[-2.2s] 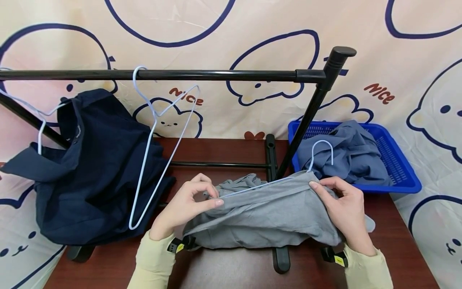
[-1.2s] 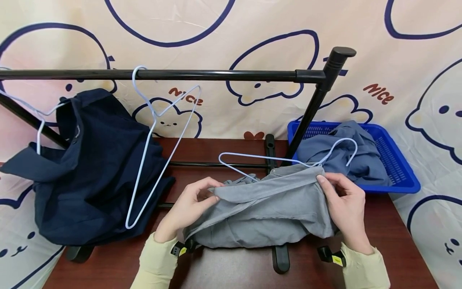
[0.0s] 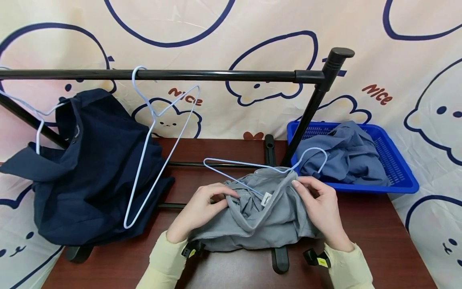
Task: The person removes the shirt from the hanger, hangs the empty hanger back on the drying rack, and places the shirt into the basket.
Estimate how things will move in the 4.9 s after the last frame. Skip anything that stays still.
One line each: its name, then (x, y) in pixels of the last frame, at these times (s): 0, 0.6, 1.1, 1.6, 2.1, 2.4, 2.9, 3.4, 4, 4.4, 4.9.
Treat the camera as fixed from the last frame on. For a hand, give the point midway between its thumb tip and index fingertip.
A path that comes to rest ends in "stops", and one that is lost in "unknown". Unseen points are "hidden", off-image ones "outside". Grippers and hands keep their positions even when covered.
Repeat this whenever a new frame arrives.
light blue wire hanger: (282, 172) (268, 178) (258, 182) (254, 185) (252, 185) (236, 185) (236, 185) (226, 182) (219, 183) (205, 182) (198, 185)
left hand: (228, 198) (223, 185) (234, 181) (242, 185) (241, 185) (225, 181) (232, 180) (225, 170) (215, 161) (198, 154) (189, 159)
right hand: (289, 183) (277, 186) (266, 188) (261, 190) (262, 191) (266, 190) (260, 191) (266, 191) (279, 195) (287, 194) (285, 187)

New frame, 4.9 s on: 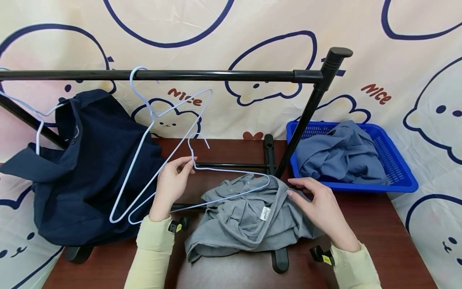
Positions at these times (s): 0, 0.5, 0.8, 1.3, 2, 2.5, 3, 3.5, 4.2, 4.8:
light blue wire hanger: (198, 185) (187, 185) (182, 185) (178, 184) (175, 184) (165, 177) (153, 170) (154, 173) (132, 157) (117, 142)
left hand: (189, 159) (178, 161) (172, 161) (166, 160) (164, 162) (145, 157) (132, 156) (133, 160) (108, 145) (92, 122)
right hand: (284, 186) (277, 167) (273, 149) (261, 108) (240, 73) stops

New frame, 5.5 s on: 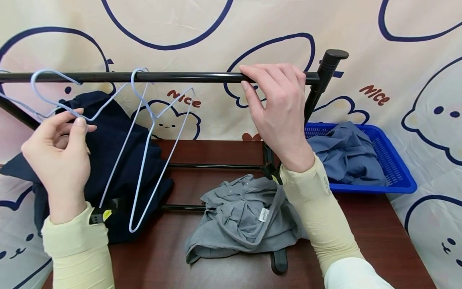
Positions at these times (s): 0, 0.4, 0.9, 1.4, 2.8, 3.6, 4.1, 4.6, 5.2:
light blue wire hanger: (107, 135) (104, 125) (120, 134) (119, 135) stops
left hand: (75, 114) (77, 104) (96, 112) (82, 107) (104, 127) (144, 156) (164, 162) (195, 173) (223, 196)
right hand: (237, 72) (238, 73) (236, 72) (237, 72) (237, 72) (237, 72) (237, 71) (234, 81) (240, 128)

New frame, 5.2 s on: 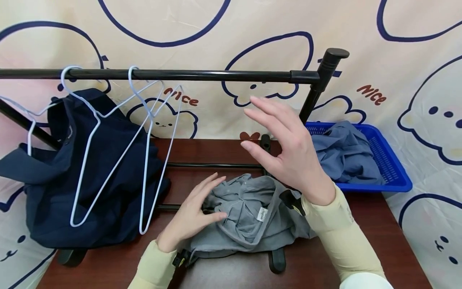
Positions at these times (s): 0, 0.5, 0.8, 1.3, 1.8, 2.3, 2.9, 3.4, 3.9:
gray shirt: (248, 218) (248, 216) (248, 215) (250, 216) (252, 215) (254, 215) (263, 211) (290, 200) (339, 167)
left hand: (221, 196) (232, 216) (232, 222) (234, 219) (238, 210) (245, 213) (257, 208) (280, 198) (325, 173)
right hand: (239, 127) (245, 172) (251, 200) (254, 217) (257, 215) (258, 213) (266, 207) (291, 193) (344, 163)

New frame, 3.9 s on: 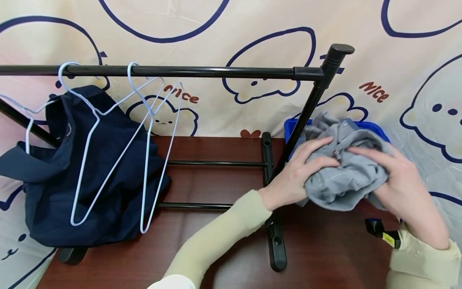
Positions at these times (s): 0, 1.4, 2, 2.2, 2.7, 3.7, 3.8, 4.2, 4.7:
gray shirt: (342, 166) (330, 147) (329, 149) (329, 148) (330, 146) (342, 146) stops
left hand: (327, 172) (322, 163) (318, 168) (317, 168) (319, 164) (338, 157) (337, 158) (326, 166) (301, 172)
right hand: (347, 162) (341, 153) (332, 154) (330, 156) (338, 147) (365, 118) (365, 116) (363, 110) (352, 109)

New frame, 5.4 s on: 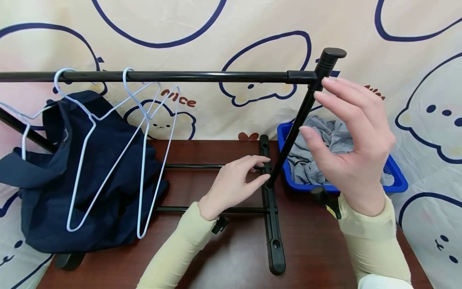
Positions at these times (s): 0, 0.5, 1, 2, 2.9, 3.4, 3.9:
left hand: (264, 169) (244, 167) (226, 164) (183, 156) (133, 156) (106, 159) (80, 164)
right hand: (310, 112) (273, 100) (245, 87) (246, 73) stops

